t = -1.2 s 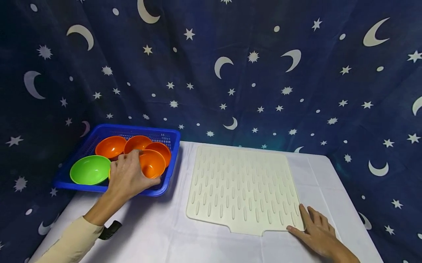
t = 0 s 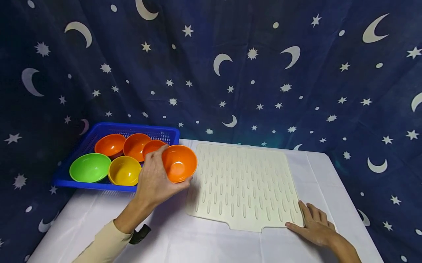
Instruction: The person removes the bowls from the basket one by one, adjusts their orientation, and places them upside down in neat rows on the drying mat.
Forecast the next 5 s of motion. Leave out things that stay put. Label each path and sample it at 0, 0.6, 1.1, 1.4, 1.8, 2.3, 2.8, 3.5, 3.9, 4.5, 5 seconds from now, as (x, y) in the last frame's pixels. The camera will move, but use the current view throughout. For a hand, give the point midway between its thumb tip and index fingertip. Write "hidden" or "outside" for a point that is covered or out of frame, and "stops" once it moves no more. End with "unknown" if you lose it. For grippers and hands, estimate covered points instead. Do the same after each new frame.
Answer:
orange plastic bowl: (179, 164) (207, 177) (222, 177) (230, 177) (244, 175) (256, 173) (266, 175) (274, 163) (277, 157) (275, 158) (275, 161)
left hand: (179, 162) (208, 176) (224, 177) (232, 177) (246, 174) (258, 170) (268, 173) (269, 161) (273, 160) (271, 170) (272, 183)
right hand: (297, 215) (298, 213) (297, 213) (298, 214) (297, 213) (297, 201) (282, 176) (291, 164) (292, 160) (290, 168) (288, 173)

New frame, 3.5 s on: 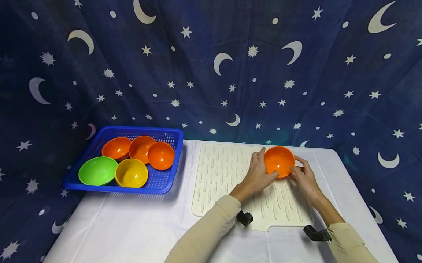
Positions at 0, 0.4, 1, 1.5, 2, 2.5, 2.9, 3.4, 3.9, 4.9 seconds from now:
left hand: (273, 160) (277, 158) (276, 169) (278, 181) (281, 185) (278, 181) (266, 185) (229, 183) (203, 182) (139, 167)
right hand: (296, 162) (297, 157) (296, 165) (293, 171) (294, 173) (299, 192) (299, 210) (305, 216) stops

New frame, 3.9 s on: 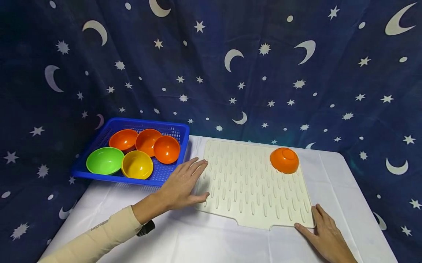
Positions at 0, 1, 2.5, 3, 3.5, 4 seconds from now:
yellow plastic bowl: (137, 165) (138, 166) (141, 165) (140, 161) (146, 161) (158, 160)
left hand: (208, 178) (146, 160) (142, 161) (139, 159) (145, 159) (157, 160)

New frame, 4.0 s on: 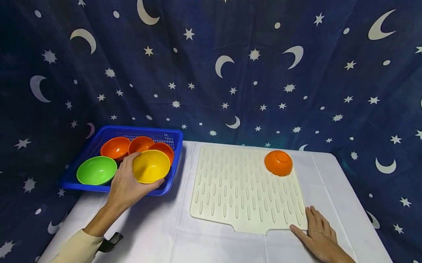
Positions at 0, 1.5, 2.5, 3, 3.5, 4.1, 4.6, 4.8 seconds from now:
yellow plastic bowl: (151, 167) (194, 167) (216, 175) (230, 183) (235, 182) (240, 172) (244, 162) (244, 158)
left hand: (150, 167) (195, 167) (216, 175) (230, 183) (234, 182) (234, 172) (237, 167) (237, 166)
right hand: (301, 218) (302, 218) (268, 193) (248, 190) (249, 185) (254, 176) (256, 168) (256, 166)

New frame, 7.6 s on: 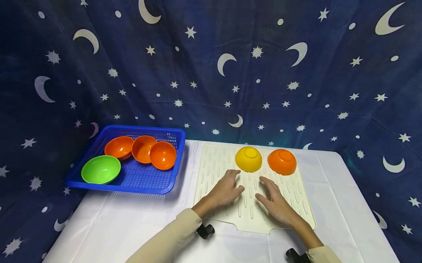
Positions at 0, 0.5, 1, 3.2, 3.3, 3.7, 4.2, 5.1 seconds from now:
green plastic bowl: (101, 169) (101, 169) (101, 169) hidden (106, 168) (115, 167) (118, 163) (143, 167)
left hand: (243, 179) (234, 182) (213, 180) unknown
right hand: (261, 187) (284, 211) (306, 217) stops

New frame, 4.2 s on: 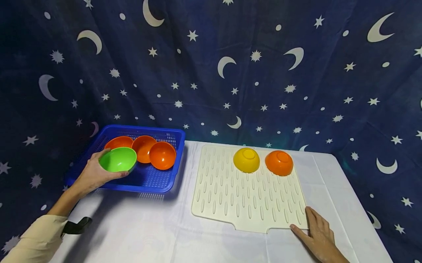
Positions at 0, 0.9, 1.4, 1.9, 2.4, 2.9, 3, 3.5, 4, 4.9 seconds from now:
green plastic bowl: (118, 161) (144, 165) (162, 175) (181, 183) (200, 190) (208, 187) (210, 186) (213, 172) (218, 161) (218, 160)
left hand: (117, 161) (144, 166) (162, 175) (180, 183) (200, 193) (209, 188) (210, 186) (208, 171) (211, 166) (212, 172)

